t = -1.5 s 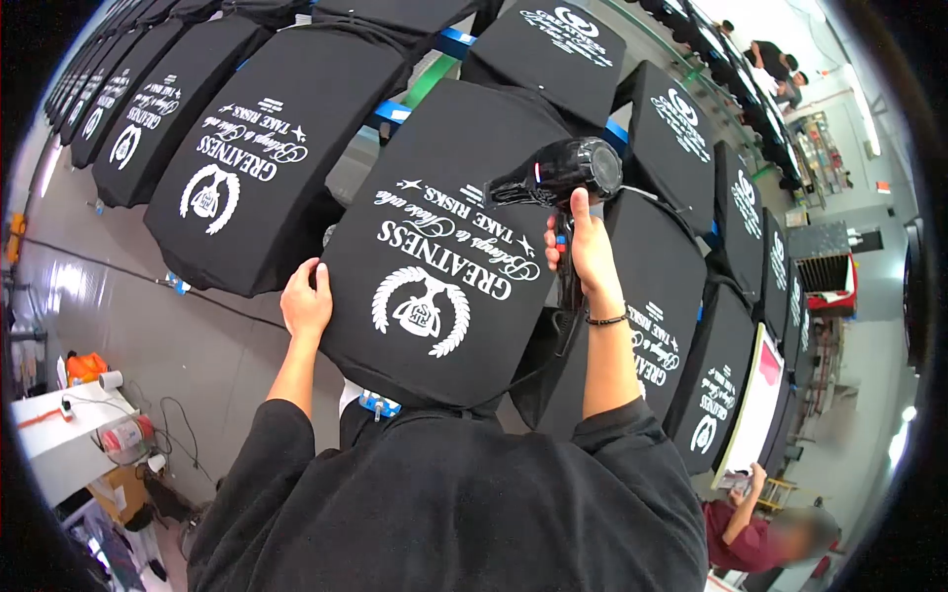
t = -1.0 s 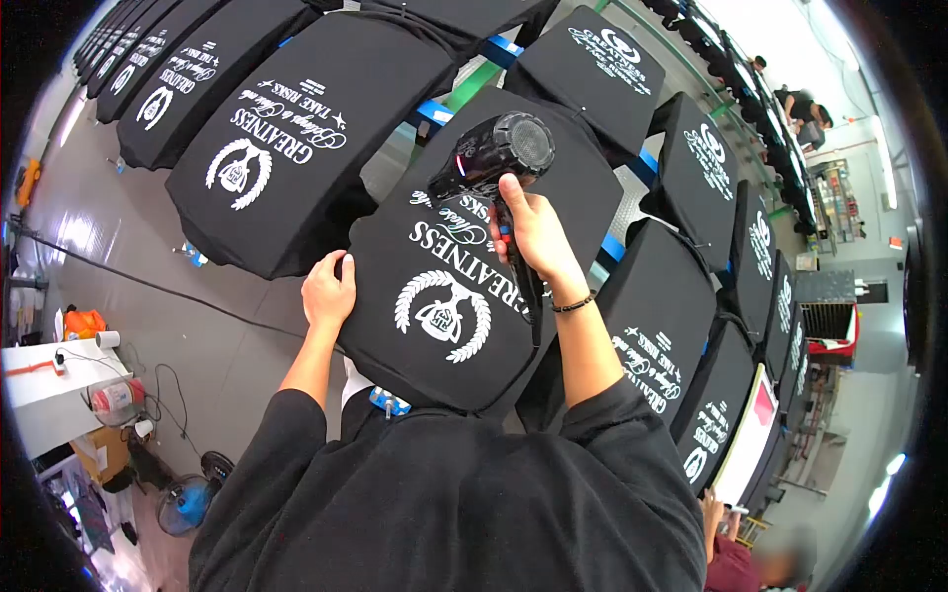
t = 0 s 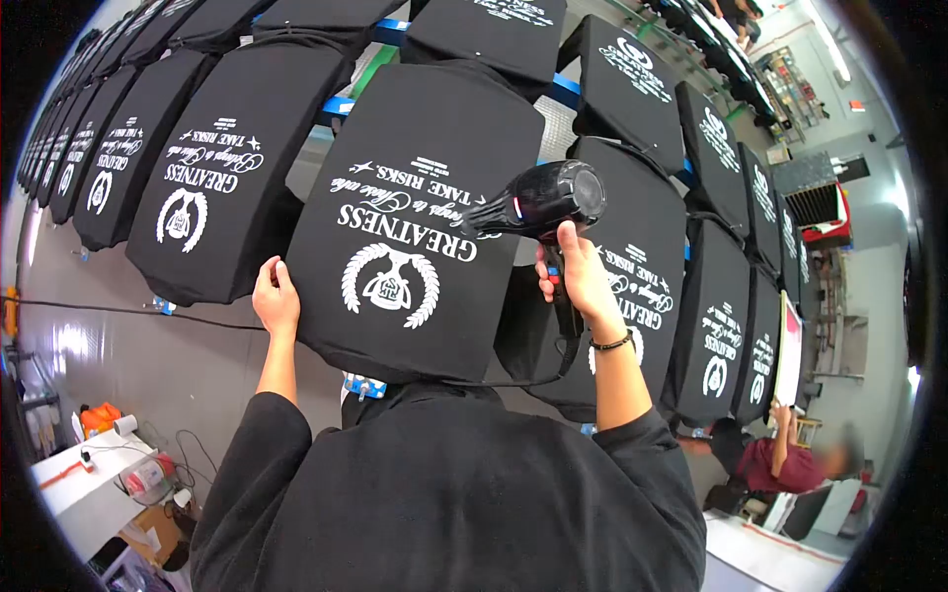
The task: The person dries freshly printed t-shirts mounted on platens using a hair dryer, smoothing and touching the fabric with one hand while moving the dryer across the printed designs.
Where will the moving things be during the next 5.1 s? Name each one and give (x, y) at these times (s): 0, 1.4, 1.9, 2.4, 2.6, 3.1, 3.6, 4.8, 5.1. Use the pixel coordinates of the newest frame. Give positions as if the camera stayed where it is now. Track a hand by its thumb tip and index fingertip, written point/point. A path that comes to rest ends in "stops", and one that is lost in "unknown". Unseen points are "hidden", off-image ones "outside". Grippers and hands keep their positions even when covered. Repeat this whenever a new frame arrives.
black hair dryer: (551, 198) (391, 173) (361, 214) (375, 292) (376, 259) (463, 280) (470, 326) (467, 268) (367, 187)
left hand: (279, 262)/(276, 256) (267, 267)/(261, 260) (247, 278)/(249, 277) (273, 260)/(270, 255) (274, 264)/(272, 257) (277, 260)/(274, 254) (276, 256)/(274, 246) (288, 254)/(279, 241) (288, 260)/(278, 243)
right hand: (563, 215)/(540, 257) (398, 197)/(399, 243) (365, 237)/(370, 283) (367, 328)/(374, 360) (378, 288)/(375, 331) (461, 309)/(448, 345) (463, 361)/(451, 384) (461, 295)/(448, 331) (364, 215)/(364, 261)

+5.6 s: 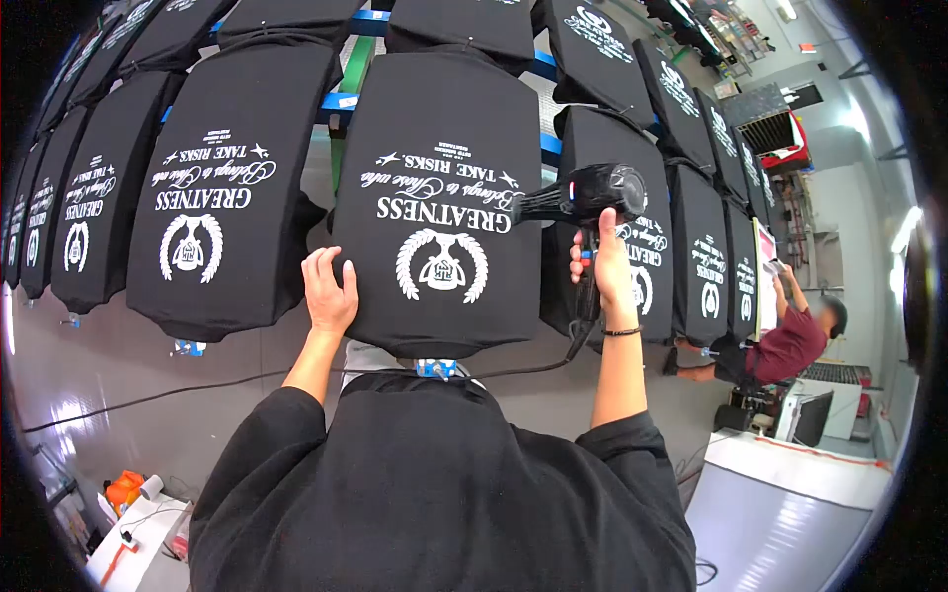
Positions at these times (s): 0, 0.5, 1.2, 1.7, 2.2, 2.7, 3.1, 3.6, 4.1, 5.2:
black hair dryer: (592, 194) (515, 142) (592, 158) (621, 280) (715, 351) (720, 286) (711, 267) (709, 270) (718, 268) (725, 299)
left hand: (348, 263)/(337, 247) (351, 255)/(331, 232) (350, 257)/(331, 233) (357, 276)/(341, 255) (560, 336)/(560, 321) (590, 286)/(584, 272) (602, 281)/(599, 268) (606, 353)/(601, 346) (613, 357)/(609, 350) (611, 338)/(603, 330)
right hand: (603, 208)/(575, 241) (531, 153)/(507, 200) (592, 170)/(570, 206) (645, 306)/(602, 328) (722, 369)/(693, 376) (732, 302)/(704, 314) (723, 279)/(703, 298) (716, 283)/(703, 300) (723, 278)/(710, 295) (733, 309)/(718, 325)

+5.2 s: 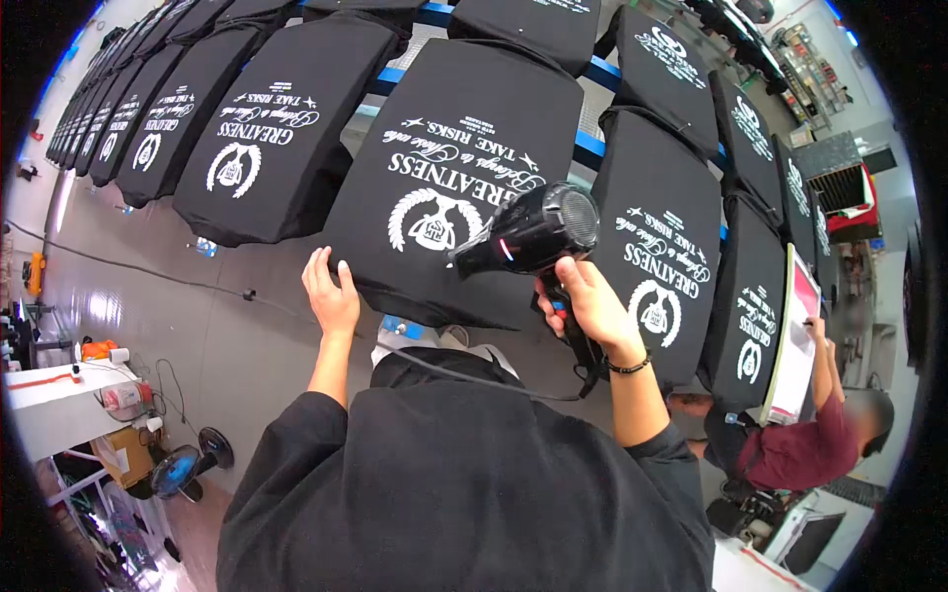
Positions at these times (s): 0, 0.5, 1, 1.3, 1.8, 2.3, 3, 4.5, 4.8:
black hair dryer: (539, 229) (540, 224) (542, 219) (528, 190) (472, 137) (483, 225) (489, 150) (575, 163) (466, 109)
left hand: (342, 264)/(329, 248) (336, 226)/(323, 209) (335, 202)/(327, 186) (333, 202)/(325, 185) (316, 201)/(310, 188) unknown

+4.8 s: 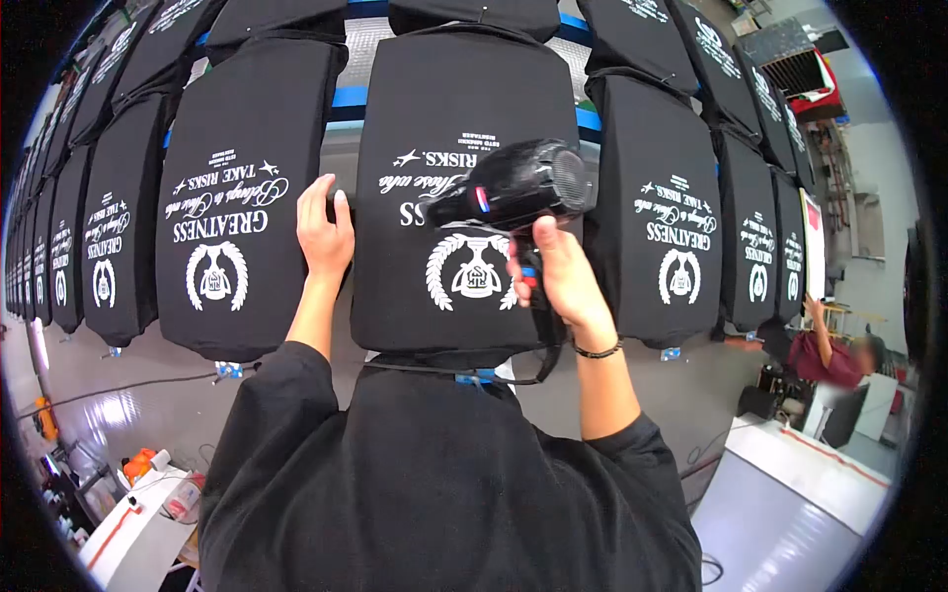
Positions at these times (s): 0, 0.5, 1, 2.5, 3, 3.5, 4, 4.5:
black hair dryer: (523, 185) (652, 205) (638, 171) (521, 118) (584, 110) (534, 85) (615, 150) (561, 207)
left hand: (339, 194)/(331, 177) (349, 168)/(345, 151) (349, 146)/(343, 129) (334, 147)/(331, 130) (338, 151)/(335, 135) (344, 147)/(342, 131) (346, 156)/(343, 138) (339, 200)/(331, 177)
right hand: (547, 215)/(516, 254) (665, 229)/(626, 254) (650, 191)/(611, 224) (530, 139)/(503, 187) (592, 127)/(560, 172) (548, 105)/(520, 149) (608, 171)/(588, 208) (565, 246)/(536, 280)

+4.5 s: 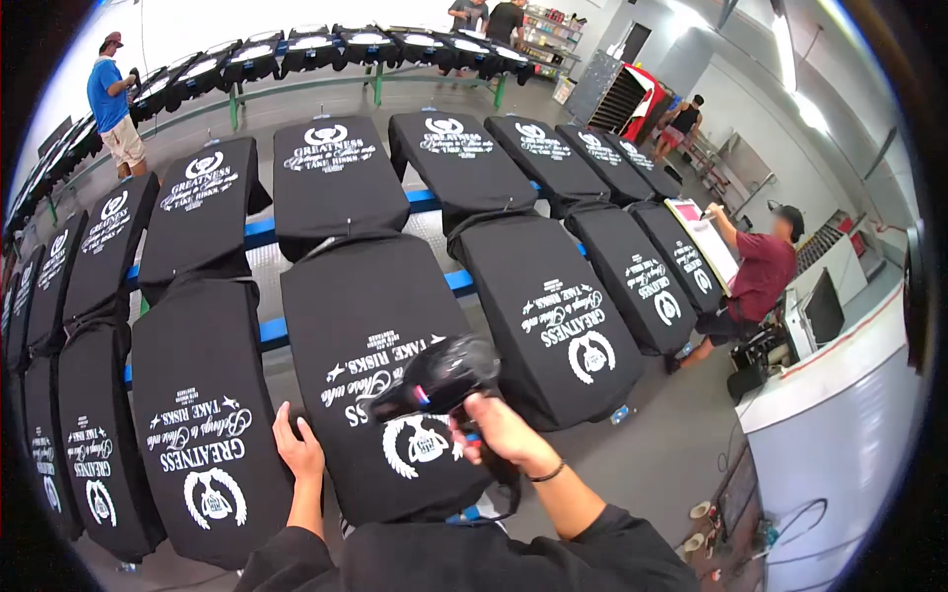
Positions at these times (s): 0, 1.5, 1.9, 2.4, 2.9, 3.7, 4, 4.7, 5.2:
black hair dryer: (447, 373) (693, 357) (680, 318) (674, 310) (688, 319) (671, 324) (661, 326) (657, 331) (663, 345)
left hand: (298, 419)/(285, 403) (560, 397)/(558, 388) (545, 371)/(535, 357) (550, 398)/(534, 393) (766, 367)/(768, 354) (790, 407)/(797, 399) (778, 433)/(788, 427) (771, 453)/(781, 447) (758, 462)/(771, 450)
right hand: (460, 397)/(455, 427) (706, 368)/(687, 390) (691, 327)/(675, 350) (686, 317)/(674, 339) (703, 323)/(687, 346) (688, 326)/(666, 352) (680, 325)/(658, 354) (677, 330)/(654, 358) (683, 346)/(662, 372)

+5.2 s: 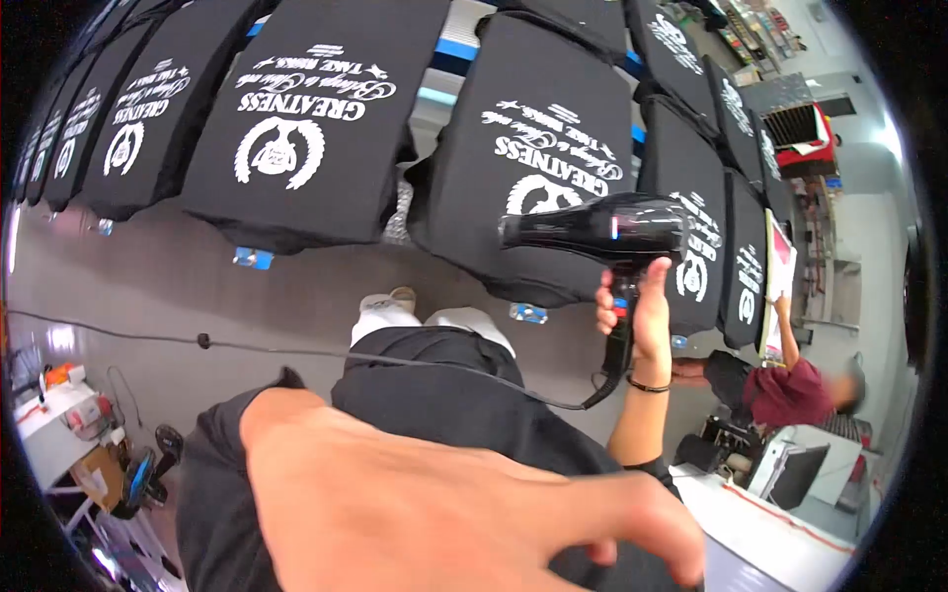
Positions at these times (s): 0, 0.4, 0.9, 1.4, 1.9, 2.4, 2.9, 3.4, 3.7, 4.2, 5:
black hair dryer: (634, 231) (649, 210) (704, 225) (731, 247) (718, 207) (709, 178) (710, 175) (667, 140) (632, 102) (617, 101) (672, 140)
left hand: outside outside (633, 327)/(670, 276) (771, 296)/(789, 273) (817, 387)/(823, 311) (428, 210)/(428, 231) (480, 232)/(466, 235) (476, 291)/(465, 309) (458, 309)/(450, 320) (443, 299)/(434, 303) (417, 265)/(410, 261)
right hand: (664, 258)/(608, 280) (674, 235)/(620, 256) (725, 249)/(676, 259) (744, 267)/(705, 274) (743, 227)/(703, 238) (733, 195)/(695, 213) (730, 194)/(696, 211) (685, 157)/(663, 186) (647, 120)/(629, 157) (637, 115)/(613, 154) (688, 161)/(655, 189)

